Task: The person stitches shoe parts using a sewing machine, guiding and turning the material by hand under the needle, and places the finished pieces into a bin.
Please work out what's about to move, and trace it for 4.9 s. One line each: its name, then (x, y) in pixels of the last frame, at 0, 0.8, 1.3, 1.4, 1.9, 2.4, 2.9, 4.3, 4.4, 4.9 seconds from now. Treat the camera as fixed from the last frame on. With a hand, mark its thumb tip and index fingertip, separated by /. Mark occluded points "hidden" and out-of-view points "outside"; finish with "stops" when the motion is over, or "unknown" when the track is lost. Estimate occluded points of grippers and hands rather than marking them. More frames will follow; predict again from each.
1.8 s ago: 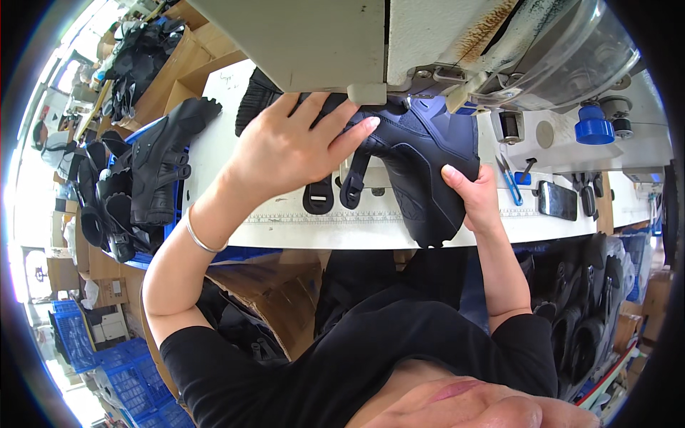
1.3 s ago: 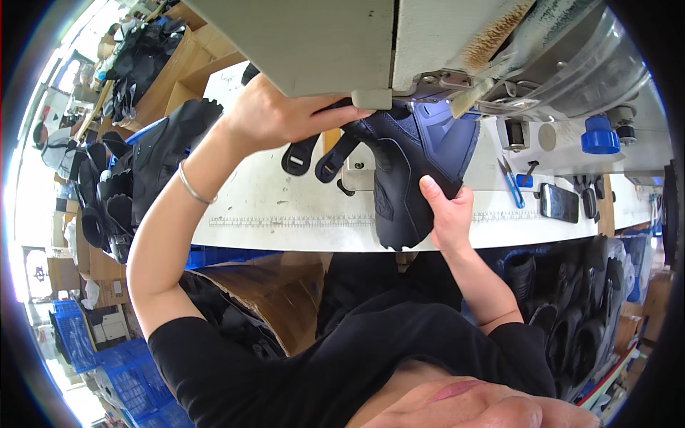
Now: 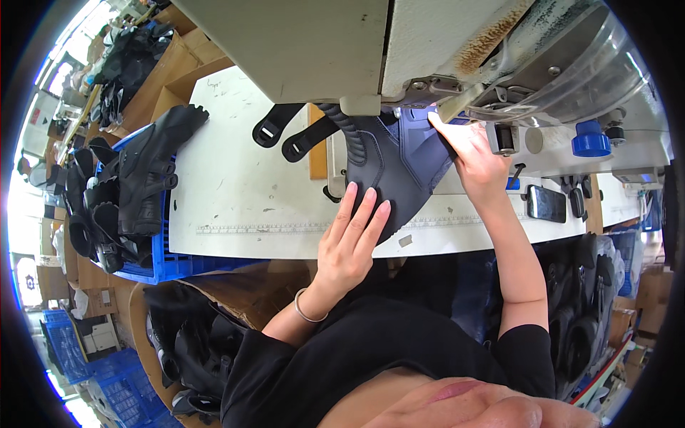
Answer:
black boot upper with straps: (396, 144) (393, 148) (392, 145) (392, 144) (391, 133) (394, 131) (390, 129) (384, 122) (384, 122) (290, 162)
left hand: (361, 223)/(382, 202) (356, 213)/(380, 189) (362, 206)/(382, 181) (363, 202)/(382, 177) (373, 181)/(397, 158) (350, 165)/(377, 147) (350, 153)/(372, 139) (337, 141)/(364, 118) (340, 143)/(364, 120) (282, 250)/(300, 207)
right hand: (450, 140)/(439, 124) (448, 135)/(451, 126) (452, 134)/(458, 124) (451, 131)/(458, 122) (448, 129)/(455, 121) (456, 139)/(456, 128) (456, 141)/(453, 123) (436, 146)/(437, 131) (424, 156)/(421, 141) (351, 204)/(343, 203)

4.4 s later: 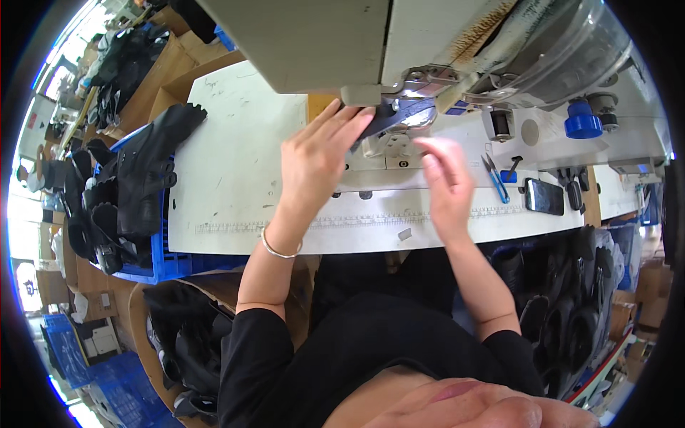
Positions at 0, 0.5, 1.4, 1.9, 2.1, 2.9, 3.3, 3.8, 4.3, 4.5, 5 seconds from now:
black boot upper with straps: (382, 116) (290, 156) (317, 172) (316, 171) (320, 164) (334, 144) (356, 149) (352, 141) (267, 213) (303, 227) (347, 226)
left hand: (339, 137)/(362, 114) (283, 244)/(301, 201) (286, 228)/(313, 199) (278, 223)/(304, 192) (267, 218)/(303, 183) (256, 160)/(296, 122) (264, 125)/(289, 88) (267, 124)/(274, 89) (229, 269)/(235, 245) (208, 241)/(212, 223) (340, 148)/(336, 168)
right hand: (422, 149)/(419, 133) (351, 197)/(343, 197) (394, 221)/(383, 219) (396, 238)/(384, 235) (394, 238)/(384, 233) (388, 191)/(374, 188) (386, 145)/(373, 148) (396, 144)/(379, 147) (327, 254)/(332, 217) (336, 234)/(346, 214) (378, 222)/(390, 207)

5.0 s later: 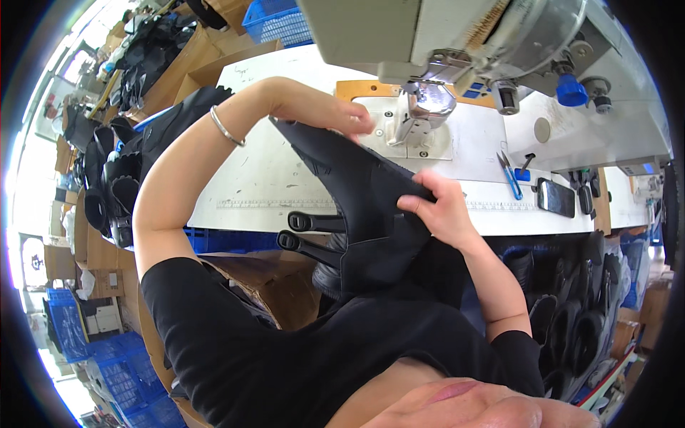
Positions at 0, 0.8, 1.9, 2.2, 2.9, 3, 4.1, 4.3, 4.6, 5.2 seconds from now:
black boot upper with straps: (369, 203) (359, 140) (354, 152) (353, 148) (358, 133) (355, 125) (361, 98) (350, 97) (185, 184) (181, 358)
left hand: (368, 128)/(362, 149) (330, 201)/(349, 177) (325, 201)/(338, 184) (326, 197)/(341, 179) (320, 180)/(345, 148) (314, 178)/(342, 137) (323, 120)/(338, 80) (325, 120)/(338, 80) (211, 180)/(195, 147) (212, 358)/(197, 355)
right hand: (398, 202)/(410, 189) (411, 134)/(412, 137) (411, 211)/(407, 196) (414, 206)/(410, 196) (422, 168)/(417, 168) (423, 159)/(414, 155) (433, 190)/(427, 185) (433, 191)/(428, 186) (435, 187)/(430, 183) (434, 185)/(430, 181)

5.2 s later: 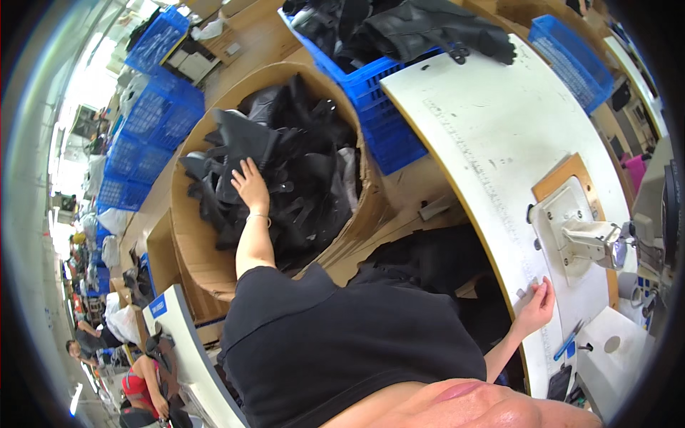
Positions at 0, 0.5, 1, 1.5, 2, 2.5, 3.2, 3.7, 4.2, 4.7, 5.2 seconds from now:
black boot upper with straps: (238, 148) (261, 163) (261, 163) (261, 163) (261, 163) hidden hidden hidden hidden hidden hidden
black boot upper with straps: (428, 30) (428, 30) (478, 18) (498, 157) (506, 213) (526, 235) (535, 298) (516, 299) (510, 300) (526, 305) (525, 302)
left hand: (254, 175)/(247, 160) (354, 113)/(345, 105) (385, 28)/(382, 25) (390, 189)/(405, 164) (420, 228)/(442, 209) (391, 264)/(408, 265) (498, 250)/(513, 251) (509, 272)/(517, 270) (507, 286)/(513, 281) (514, 292)/(520, 284) (539, 253)/(535, 278)
right hand: (545, 284)/(545, 279) (543, 285)/(542, 279) (542, 279)/(543, 273) (598, 189)/(580, 160) (528, 217)/(539, 215) (559, 244)/(563, 246) (560, 261)/(561, 259) (535, 266)/(545, 255) (526, 294)/(548, 270) (549, 361)/(568, 363) (555, 358)/(568, 364)

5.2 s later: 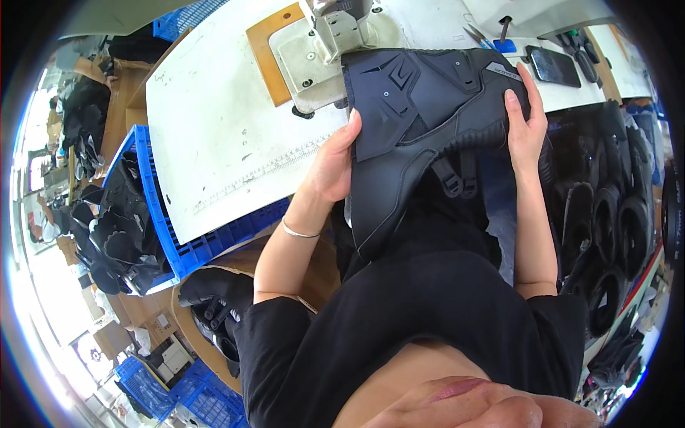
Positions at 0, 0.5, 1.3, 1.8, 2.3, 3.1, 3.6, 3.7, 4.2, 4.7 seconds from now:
black boot upper with straps: (417, 123) (418, 121) (411, 116) (411, 117) (410, 113) (429, 126) (471, 95) (481, 74) (412, 28) (366, 19)
left hand: (346, 111)/(385, 111) (360, 114)/(381, 113) (377, 122)/(388, 119) (379, 115)/(391, 111) (388, 134)/(394, 120) (388, 140)/(389, 125) (428, 93)/(436, 80) (429, 60)/(439, 50) (329, 27)/(351, 22) (283, 14)/(301, 6)
right hand: (508, 88)/(522, 66) (421, 117)/(408, 90) (418, 113)/(394, 100) (477, 99)/(475, 51) (482, 72)/(485, 46) unknown

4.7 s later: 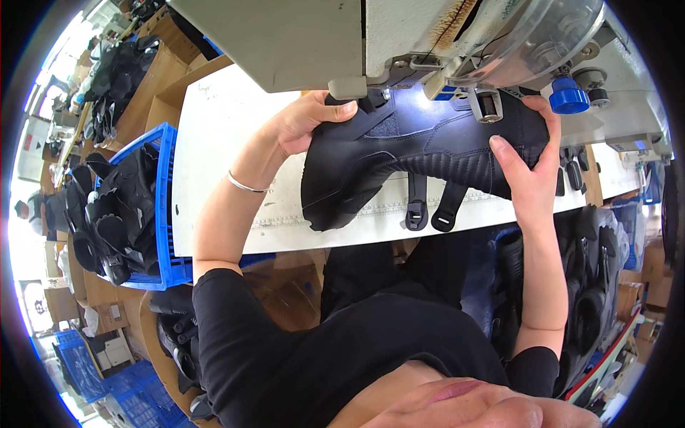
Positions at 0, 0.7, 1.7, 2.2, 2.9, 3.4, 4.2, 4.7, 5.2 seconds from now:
black boot upper with straps: (417, 139) (414, 137) (413, 139) (410, 138) (410, 139) (404, 135) (401, 130) (400, 132) (397, 137)
left hand: (355, 105)/(366, 98) (358, 108)/(367, 98) (355, 107)/(366, 98) (352, 111)/(364, 96) (351, 106)/(368, 95) (353, 107)/(364, 94) (351, 104)/(368, 95) (359, 113)/(369, 115) (368, 130)/(375, 130)
right hand: (499, 137)/(525, 94) (493, 138)/(526, 103) (494, 132)/(525, 93) (493, 133)/(524, 104) (496, 123)/(518, 93) (499, 110)/(514, 88) (535, 116)/(548, 99) (475, 118)/(447, 102) (480, 111)/(484, 112)

